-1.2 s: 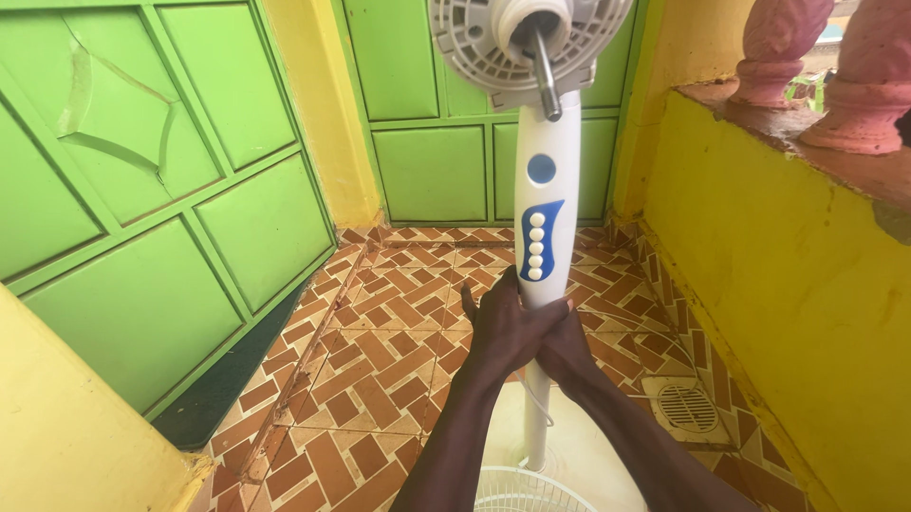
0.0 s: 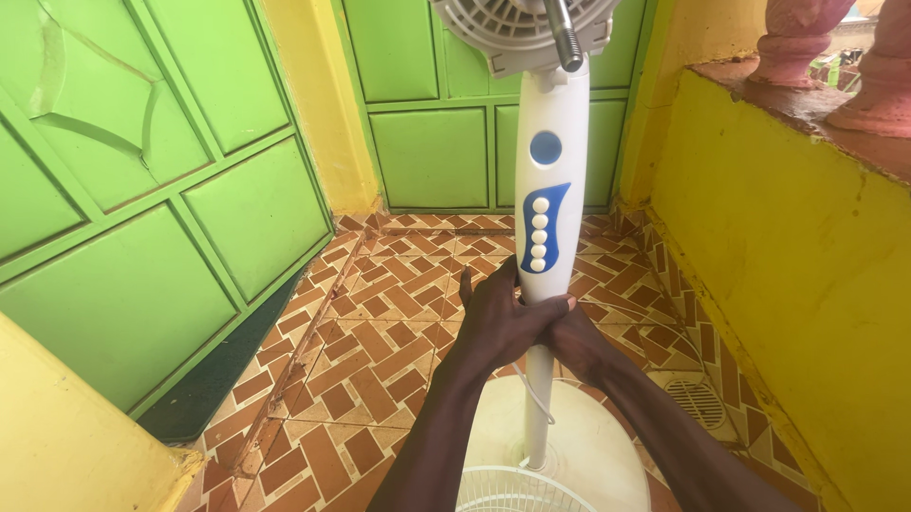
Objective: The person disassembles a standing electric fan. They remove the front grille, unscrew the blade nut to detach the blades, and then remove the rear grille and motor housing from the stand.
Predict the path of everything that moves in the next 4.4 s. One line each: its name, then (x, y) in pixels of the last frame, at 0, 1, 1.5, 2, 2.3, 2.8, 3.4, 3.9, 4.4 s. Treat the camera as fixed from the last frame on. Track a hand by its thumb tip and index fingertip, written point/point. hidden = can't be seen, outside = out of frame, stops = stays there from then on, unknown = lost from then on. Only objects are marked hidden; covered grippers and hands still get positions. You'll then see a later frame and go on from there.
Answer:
white standing fan without blades: (542, 213) (552, 215) (552, 211) (553, 207) (565, 203) (558, 215) (553, 215) (552, 208) (559, 211)
left hand: (575, 303)/(545, 270) (582, 301)/(547, 270) (573, 303)/(548, 267) (567, 304)/(550, 269) (583, 303)/(555, 266) (603, 261)/(538, 229) (594, 269)/(549, 239) (594, 268)/(542, 239) (597, 275)/(550, 236)
right hand: (519, 323)/(513, 307) (524, 305)/(543, 303) (517, 317)/(522, 299) (536, 336)/(524, 329) (535, 328)/(527, 310) (525, 306)/(544, 307) (533, 324)/(534, 296) (517, 304)/(552, 281) (535, 326)/(537, 293)

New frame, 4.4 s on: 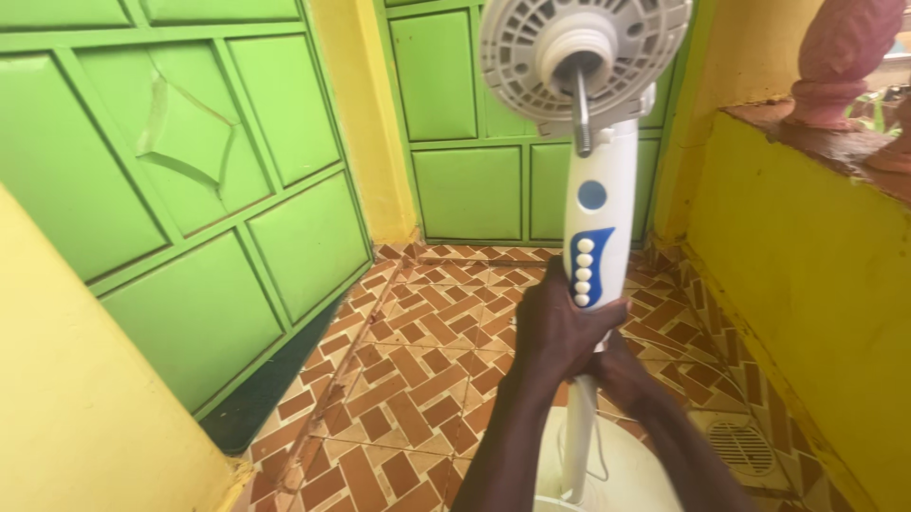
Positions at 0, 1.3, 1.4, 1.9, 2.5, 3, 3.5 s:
left hand: (627, 310)/(582, 273) (622, 309)/(577, 273) (621, 310)/(576, 276) (630, 311)/(583, 274) (631, 308)/(579, 278) (628, 310)/(578, 295) (591, 355)/(570, 315)
right hand: (566, 358)/(567, 327) (554, 338)/(577, 325) (553, 333)/(571, 331) (570, 356)/(563, 327) (572, 355)/(560, 327) (573, 347)/(588, 341) (590, 373)/(582, 343)

